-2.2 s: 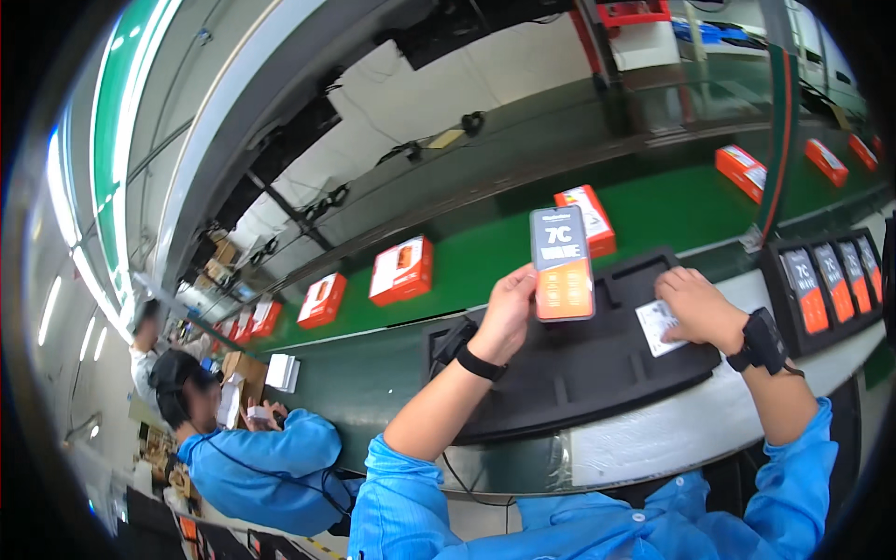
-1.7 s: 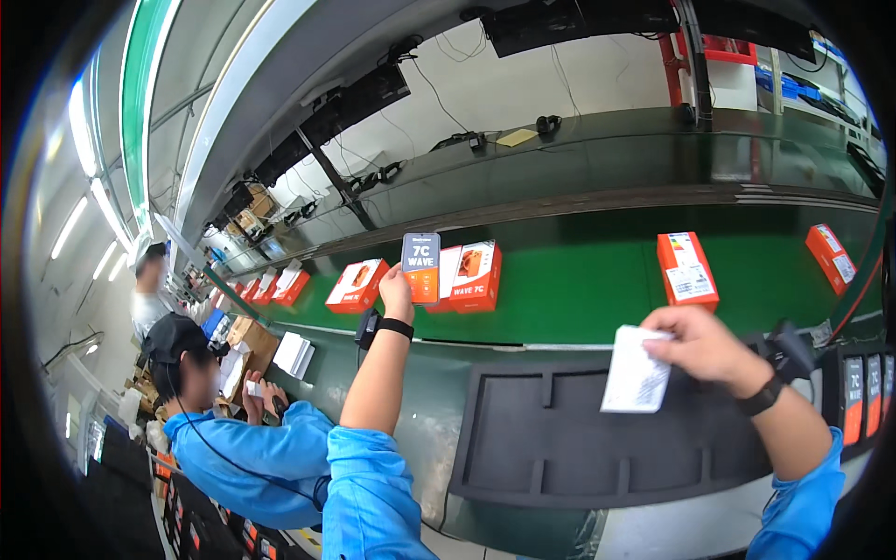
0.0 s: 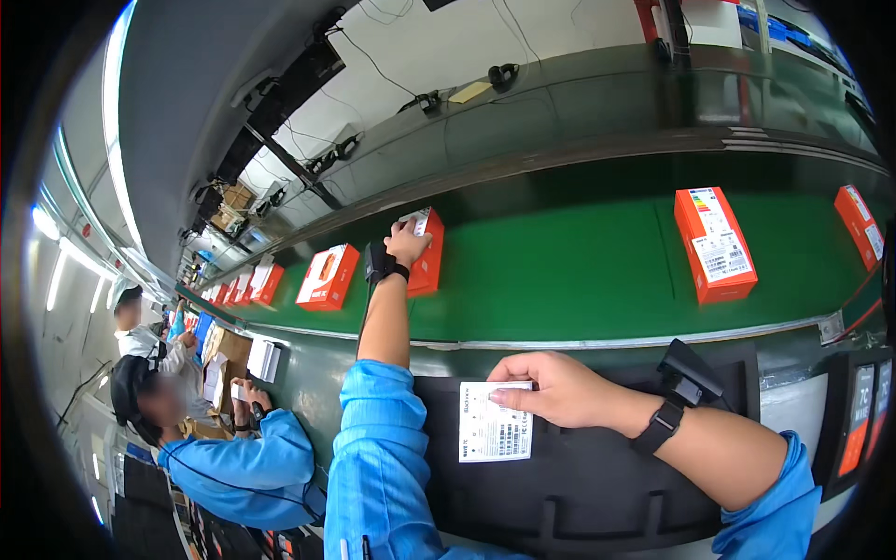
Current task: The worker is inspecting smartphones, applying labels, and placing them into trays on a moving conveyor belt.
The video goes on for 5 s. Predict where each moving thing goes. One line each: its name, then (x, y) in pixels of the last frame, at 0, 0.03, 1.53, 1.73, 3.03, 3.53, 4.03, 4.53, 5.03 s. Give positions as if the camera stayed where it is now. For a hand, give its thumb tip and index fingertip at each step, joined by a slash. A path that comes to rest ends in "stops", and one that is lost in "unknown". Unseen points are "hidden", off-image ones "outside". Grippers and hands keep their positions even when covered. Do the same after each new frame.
white barcode label: (496, 421) (495, 420) (444, 260) (623, 256) stops
orange phone box: (424, 249) (425, 251) (463, 254) (473, 250) (500, 281) stops
black foam tray: (588, 455) (588, 455) (588, 455) (588, 455) outside (646, 555) hidden hidden hidden
7C Wave smartphone: (855, 419) (855, 419) (855, 419) (855, 419) (855, 419) (855, 419) (372, 436) (362, 454) (300, 349)
left hand: (432, 241)/(414, 218) (432, 242)/(414, 219) (428, 236)/(425, 224) (464, 239)/(463, 215) (403, 163)/(421, 153) (377, 277)/(394, 268) (372, 422)/(362, 401) (362, 431)/(377, 420) (298, 344)/(304, 331)
right hand: (494, 401)/(490, 399) (493, 401)/(490, 399) (501, 240)/(508, 240) (526, 233)/(549, 215) unknown

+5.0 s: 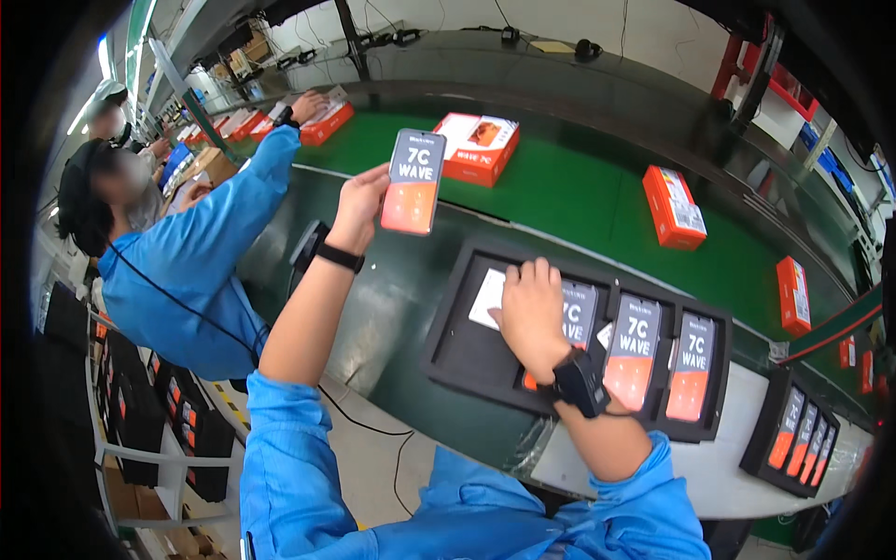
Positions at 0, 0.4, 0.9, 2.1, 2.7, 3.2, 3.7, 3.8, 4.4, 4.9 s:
7C Wave smartphone: (413, 182) (446, 123) (462, 133) hidden hidden hidden hidden hidden hidden hidden
white barcode label: (489, 298) (458, 331) (440, 331) (414, 331) (417, 326) (449, 300) (559, 181) (562, 185) (610, 208) (610, 208)
orange phone box: (479, 148) (479, 148) (535, 165) (485, 135) (514, 155) (548, 176) stops
left hand: (390, 178)/(398, 167) (428, 119)/(434, 117) (550, 170)/(522, 143) (480, 133)/(474, 118) (511, 162)/(498, 134) (483, 166)/(477, 150) (508, 174)/(516, 168) (507, 169)/(521, 170) (486, 156)/(502, 157) (414, 169)/(426, 166)
right hand: (498, 311)/(518, 282) (479, 306)/(495, 287) (479, 295)/(478, 298) (463, 290)/(461, 299) (464, 289)/(462, 298) (486, 274)/(486, 274) (575, 176)/(582, 179) (578, 174)/(594, 170) outside outside/(571, 558)

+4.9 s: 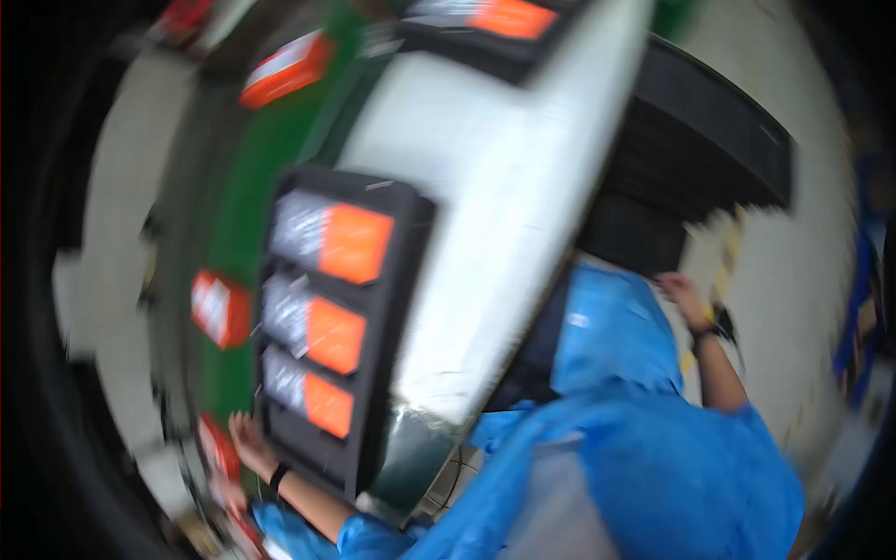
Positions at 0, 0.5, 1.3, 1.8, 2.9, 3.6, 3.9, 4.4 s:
7C Wave smartphone: (308, 392) (306, 409) (275, 446) (281, 438) (275, 447) (202, 433) (199, 414) hidden
white barcode label: hidden hidden (318, 386) (323, 384) (310, 398) (334, 450) stops
orange phone box: (218, 445) (218, 445) (218, 445) (218, 445) (218, 445) (218, 445) (218, 445) (177, 387)
left hand: (233, 432)/(232, 417) (311, 422)/(305, 412) (289, 457)/(286, 440) (291, 449)/(288, 429) (294, 451)/(279, 436) (202, 447)/(202, 443) (210, 417)/(204, 418) (188, 388)/(168, 385)
right hand: (666, 284)/(661, 282) (261, 205)/(257, 215) (310, 377)/(289, 371) (346, 379)/(290, 362) (293, 392)/(289, 381) (314, 437)/(319, 433) (316, 441)/(321, 437) (311, 432)/(316, 431)

